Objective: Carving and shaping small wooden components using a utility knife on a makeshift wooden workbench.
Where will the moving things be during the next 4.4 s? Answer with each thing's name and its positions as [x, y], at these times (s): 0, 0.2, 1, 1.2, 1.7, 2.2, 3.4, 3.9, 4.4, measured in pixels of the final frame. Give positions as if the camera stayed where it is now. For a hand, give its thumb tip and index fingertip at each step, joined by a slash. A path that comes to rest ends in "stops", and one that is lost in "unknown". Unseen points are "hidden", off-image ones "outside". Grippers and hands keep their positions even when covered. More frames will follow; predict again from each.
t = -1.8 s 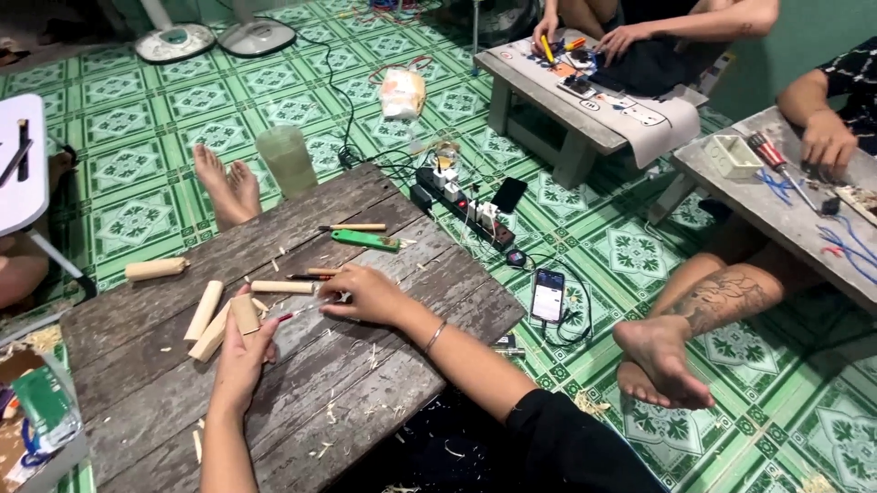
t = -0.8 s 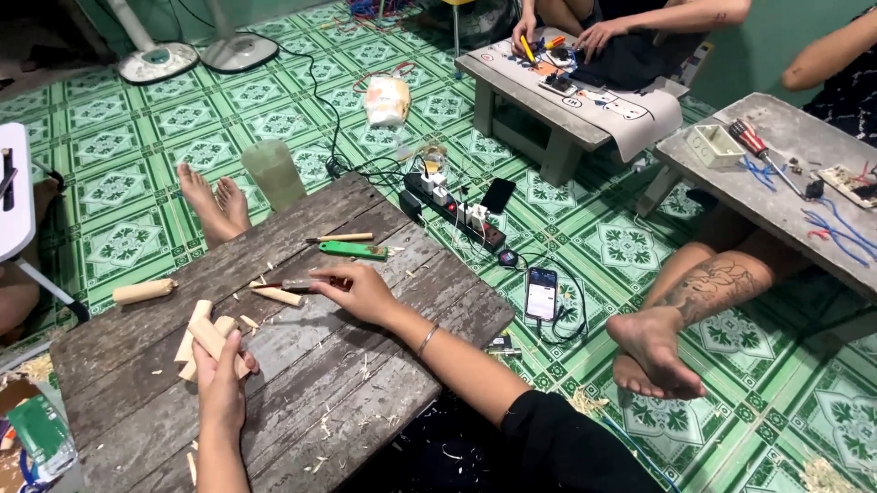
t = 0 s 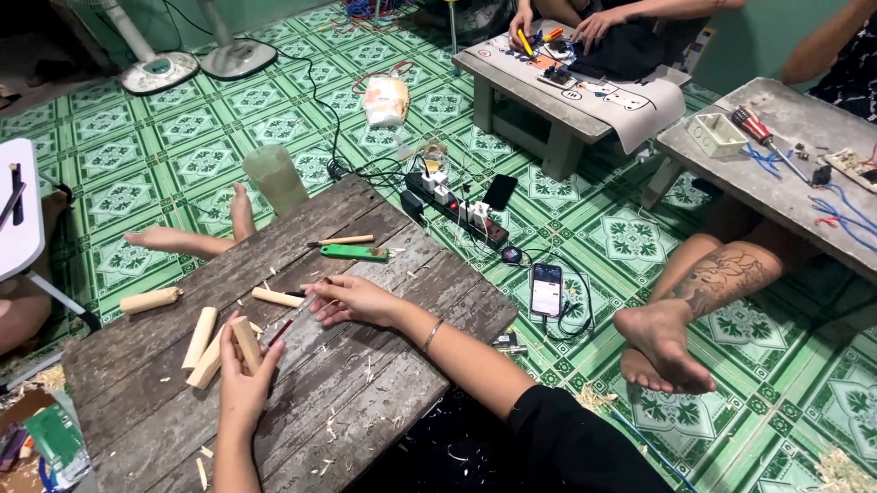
pale wooden block: [247, 342] [254, 343] [242, 342] [245, 349] [243, 355] [249, 344] hidden hidden [91, 373]
clear and red screwdriver: [289, 322] [292, 322] [291, 261] [283, 286] [314, 296] [303, 300] [317, 311] stops
left hand: [282, 343]/[237, 310] [284, 344]/[254, 313] [285, 338]/[226, 319] [282, 342]/[227, 319] [257, 358]/[219, 320] [259, 347]/[229, 320] outside outside [141, 366]/[127, 340]
right hand: [316, 289]/[302, 287] [316, 289]/[303, 290] [324, 259]/[311, 258] [322, 277]/[310, 273] [328, 270]/[317, 266] [315, 286]/[309, 276] [307, 324]/[290, 317] [303, 323]/[287, 317] [295, 325]/[284, 314]

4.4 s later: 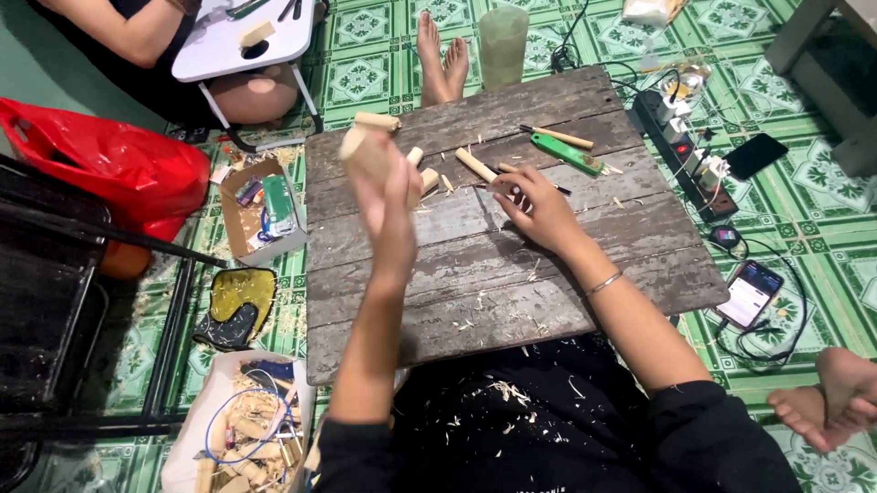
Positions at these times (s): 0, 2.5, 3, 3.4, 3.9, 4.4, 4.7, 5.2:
pale wooden block: [367, 157] hidden [372, 242] [371, 204] [358, 175] [369, 155] [403, 144] [412, 158]
clear and red screwdriver: [513, 196] [461, 98] stops
low weathered wooden table: [493, 219] [512, 214] [491, 137] [479, 102] [470, 93] stops
right hand: [498, 199]/[494, 184] [625, 264]/[611, 253] [590, 192]/[583, 176] [569, 151]/[563, 138] [557, 152]/[560, 122] [552, 147]/[558, 117] stops

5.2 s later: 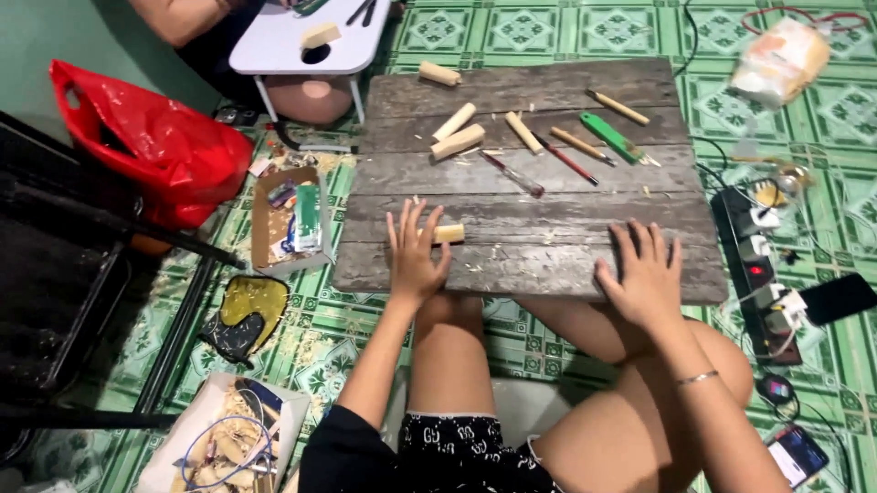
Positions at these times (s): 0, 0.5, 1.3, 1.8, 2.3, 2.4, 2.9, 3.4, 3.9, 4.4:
low weathered wooden table: [528, 178] [514, 178] [512, 178] [531, 179] [507, 165] [509, 167] [510, 169] [528, 171] [551, 176] [541, 181]
left hand: [446, 246]/[444, 208] [440, 236]/[431, 207] [440, 236]/[419, 202] [364, 121]/[329, 96] [364, 122]/[365, 138] [364, 123]/[368, 143] [365, 125]/[363, 143] [351, 186]/[333, 185] [352, 218]/[352, 241] [345, 227]/[339, 240]
right hand: [597, 266]/[614, 227] [592, 264]/[607, 224] [595, 260]/[611, 226] [605, 258]/[618, 224] [658, 246]/[654, 232] [661, 248]/[655, 236] [654, 244]/[649, 237] [626, 242]/[640, 225] [622, 247]/[637, 223] [708, 240]/[731, 239]

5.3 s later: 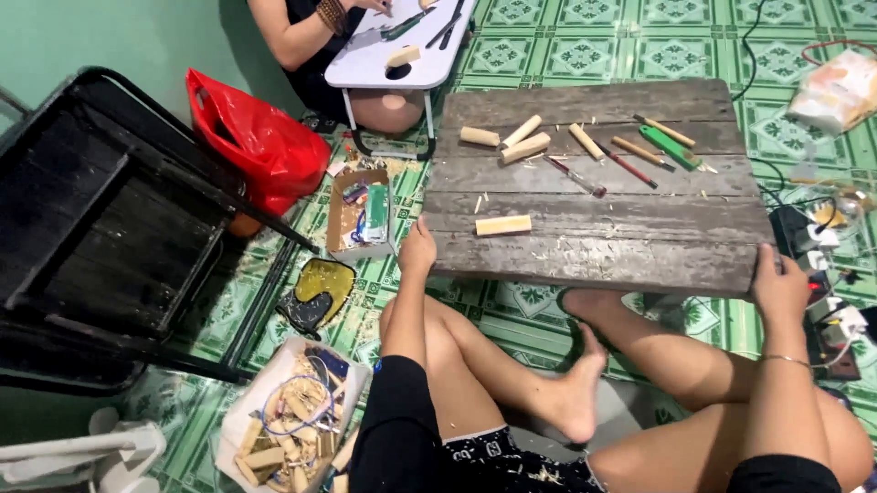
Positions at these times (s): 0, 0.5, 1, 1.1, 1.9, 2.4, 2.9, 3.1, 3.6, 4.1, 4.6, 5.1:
low weathered wooden table: [593, 181] [605, 207] [605, 228] [606, 228] [602, 221] stops
left hand: [419, 217]/[421, 226] [416, 224]/[422, 231] [416, 240]/[421, 251] [422, 235]/[415, 237] [466, 147]/[452, 135] [465, 149]/[440, 134] [465, 150]/[442, 135] [466, 150]/[443, 135] [467, 151]/[445, 135] stops
right hand: [763, 243]/[774, 258] [772, 296]/[776, 311] [789, 327]/[790, 335] [787, 323]/[788, 319] [511, 223]/[512, 217] stops

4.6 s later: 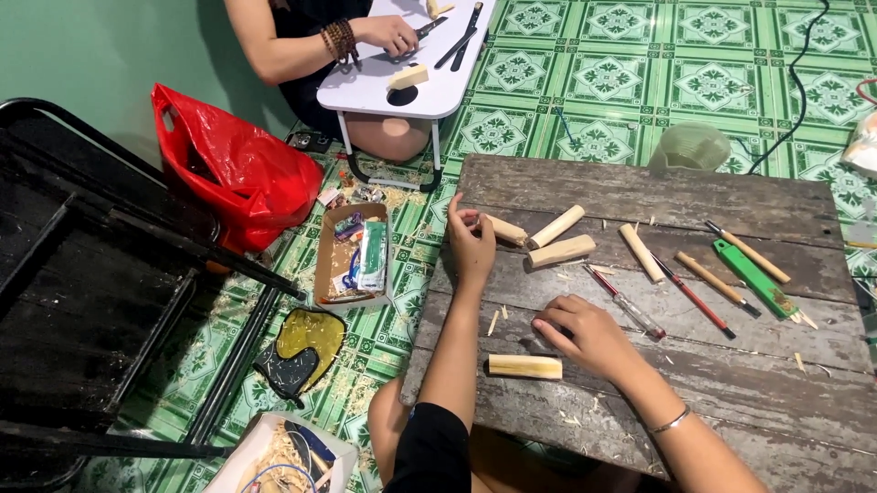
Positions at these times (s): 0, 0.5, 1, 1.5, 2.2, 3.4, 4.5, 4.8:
yellow utility knife: hidden hidden hidden hidden [430, 40] [552, 219] [564, 273] [565, 274]
left hand: [483, 218]/[460, 195] [484, 218]/[463, 196] [484, 218]/[464, 196] [482, 217]/[464, 196] [452, 205]/[423, 199] [550, 201]/[549, 182] [567, 254]/[543, 198] [568, 253]/[555, 205]
right hand: [538, 324]/[540, 325] [537, 324]/[538, 323] [538, 325]/[538, 323] [536, 325]/[537, 322] [540, 319]/[538, 322] [561, 295]/[563, 269] [566, 304]/[553, 294] [564, 304]/[552, 294]

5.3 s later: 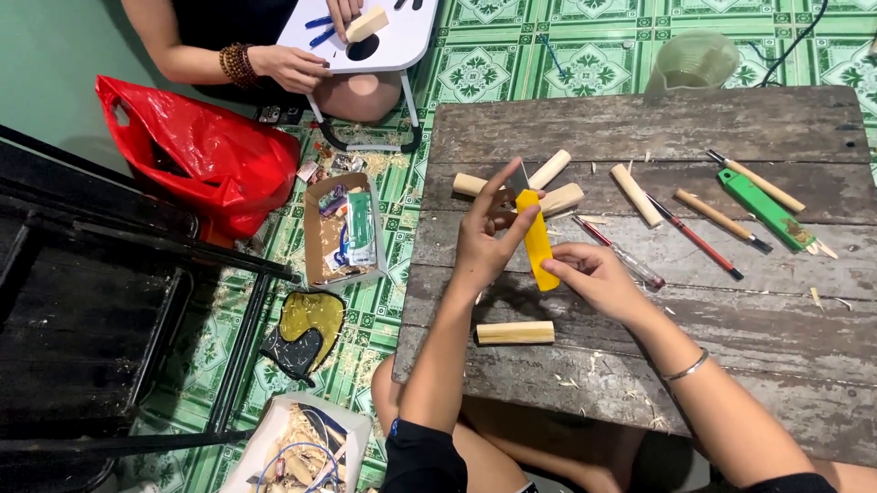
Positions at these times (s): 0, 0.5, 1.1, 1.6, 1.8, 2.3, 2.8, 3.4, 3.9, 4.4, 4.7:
yellow utility knife: [536, 237] [537, 235] [536, 236] [536, 237] [536, 237] [534, 238] [536, 237] [542, 236] [567, 238] [570, 240] [569, 246]
left hand: [540, 210]/[517, 156] [538, 210]/[512, 160] [538, 213]/[495, 159] [539, 214]/[512, 166] [538, 213]/[502, 167] [537, 214]/[514, 161] [536, 211]/[511, 160] [543, 216]/[505, 171] [571, 237]/[568, 197] [571, 239]/[564, 205] [544, 215]/[546, 198]
right hand: [546, 263]/[533, 254] [549, 262]/[536, 253] [549, 262]/[535, 254] [548, 264]/[534, 254] [549, 265]/[536, 255] [550, 265]/[537, 256] [548, 263]/[534, 255] [548, 261]/[534, 236] [573, 254]/[547, 235] [579, 254]/[553, 250] [578, 258]/[565, 274]

